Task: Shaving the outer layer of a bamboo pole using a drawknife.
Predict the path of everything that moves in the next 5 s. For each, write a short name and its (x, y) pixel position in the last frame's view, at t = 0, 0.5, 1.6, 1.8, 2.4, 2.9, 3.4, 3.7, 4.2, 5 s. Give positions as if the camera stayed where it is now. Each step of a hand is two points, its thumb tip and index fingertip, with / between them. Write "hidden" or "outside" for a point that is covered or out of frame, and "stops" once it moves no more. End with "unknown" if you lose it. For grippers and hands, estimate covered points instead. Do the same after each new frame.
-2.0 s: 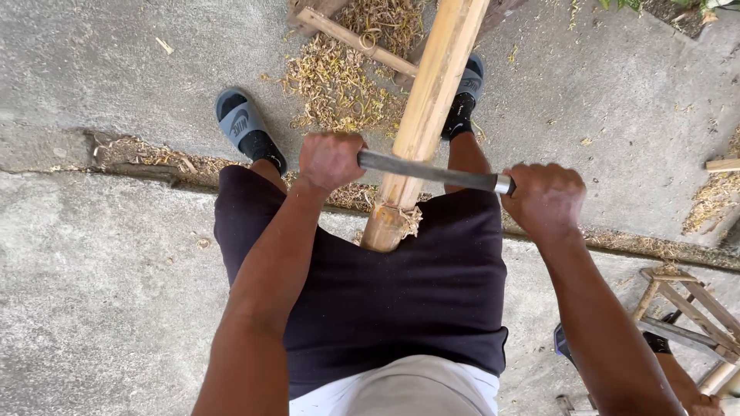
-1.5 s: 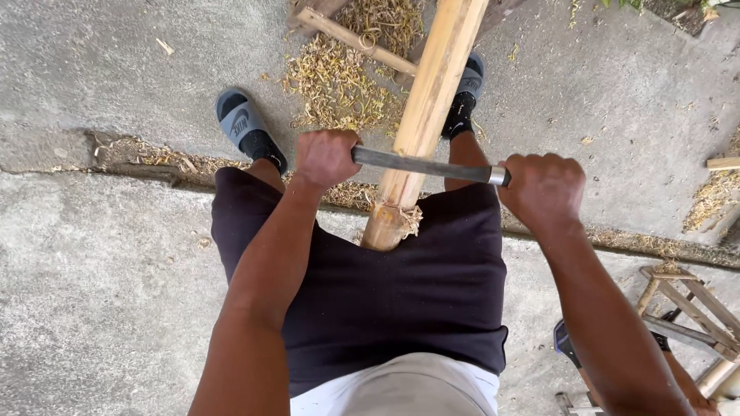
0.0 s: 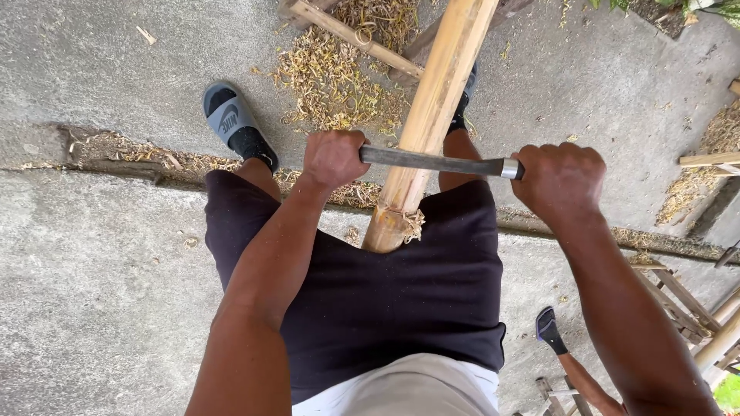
dark steel drawknife blade with handle: (442, 164) (440, 107) outside (431, 86) (439, 106) (458, 26) (465, 20) (437, 126) (432, 126) (498, 11)
left hand: (369, 145)/(362, 151) (358, 103)/(350, 112) outside (360, 49)/(333, 67) (370, 77)/(355, 79) outside outside (377, 86)/(368, 90) (372, 95)/(370, 85) outside
right hand: (511, 157)/(531, 170) (520, 82)/(544, 107) (526, 22)/(541, 23) (496, 84)/(506, 111) (498, 106)/(504, 127) (522, 26)/(525, 47) (521, 36)/(519, 57) (487, 124)/(487, 150) (471, 143)/(473, 153) (524, 54)/(529, 64)

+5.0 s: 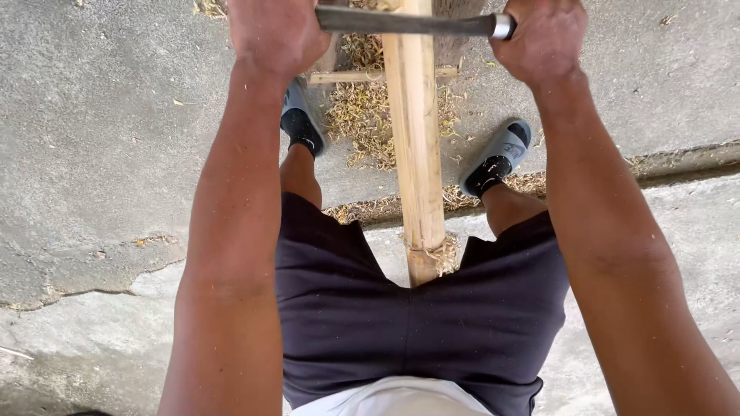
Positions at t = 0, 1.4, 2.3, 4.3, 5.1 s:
dark steel drawknife blade with handle: (416, 24) (411, 140) (422, 142) (424, 56) (426, 106)
left hand: (316, 24)/(304, 14) (326, 143)/(318, 136) (337, 122)/(330, 124) (330, 71)/(324, 87) unknown
right hand: (508, 22)/(519, 32) (483, 121)/(498, 138) (484, 121)/(495, 141) (517, 8)/(542, 22) unknown

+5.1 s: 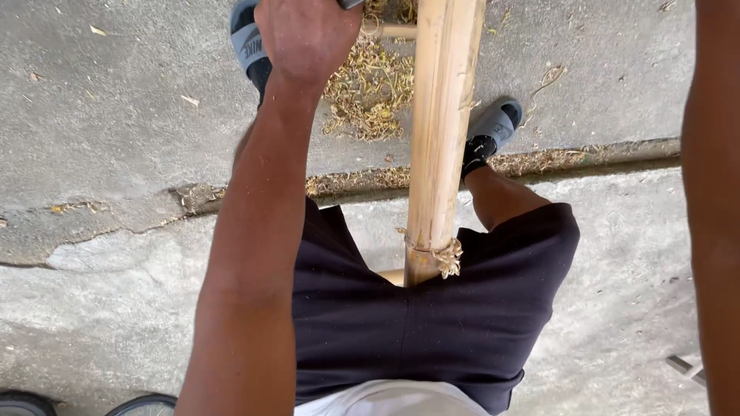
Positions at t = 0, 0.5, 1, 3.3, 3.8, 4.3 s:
dark steel drawknife blade with handle: (454, 142) (453, 171) hidden (470, 5) (458, 67) hidden

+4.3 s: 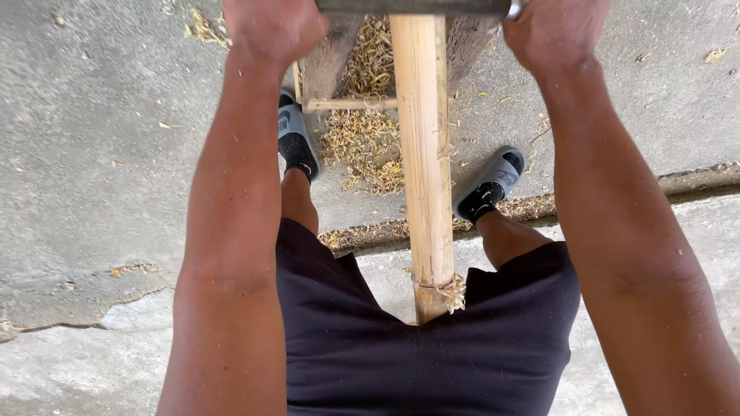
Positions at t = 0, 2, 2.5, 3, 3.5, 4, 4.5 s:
dark steel drawknife blade with handle: hidden (390, 53) (412, 220) (415, 144) (411, 125) (401, 74) (390, 21)

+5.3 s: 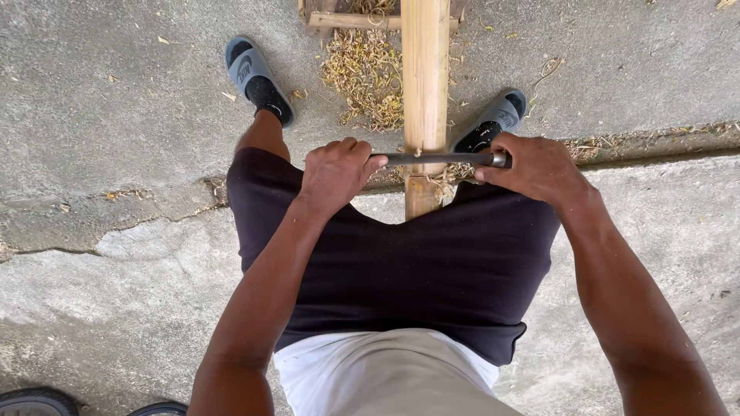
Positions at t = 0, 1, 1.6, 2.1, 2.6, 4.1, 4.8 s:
dark steel drawknife blade with handle: (439, 158) (447, 78) (446, 98) (445, 113) (447, 163) (444, 31) (449, 108)
left hand: (385, 163)/(357, 163) (391, 89)/(365, 89) (392, 120)/(365, 120) (391, 125)/(366, 126) (398, 164)/(373, 162) (394, 52)/(372, 43) (386, 132)/(363, 134)
right hand: (474, 179)/(495, 163) (453, 85)/(479, 90) (458, 110)/(481, 123) (455, 114)/(478, 125) (456, 159)/(478, 166) unknown

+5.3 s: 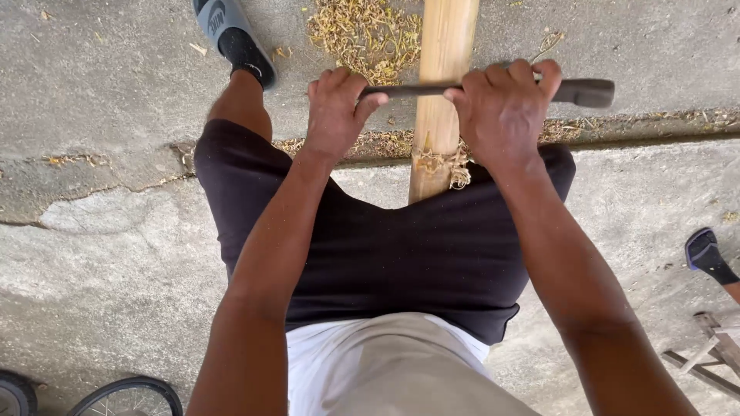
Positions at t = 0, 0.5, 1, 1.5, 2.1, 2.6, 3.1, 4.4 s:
dark steel drawknife blade with handle: (456, 90) (460, 96) (461, 136) (455, 132) (449, 122) (452, 143) (451, 128) (461, 133)
left hand: (390, 111)/(368, 112) (393, 124)/(370, 127) (396, 139)/(378, 145) (392, 145)/(376, 148) (386, 136)/(370, 143) (393, 149)/(372, 157) (391, 135)/(369, 135) (399, 142)/(378, 134)
right hand: (452, 106)/(476, 117) (451, 111)/(479, 130) (452, 131)/(475, 138) (443, 131)/(464, 136) (431, 121)/(451, 124) (445, 142)/(465, 148) (451, 117)/(475, 132) (459, 138)/(474, 138)

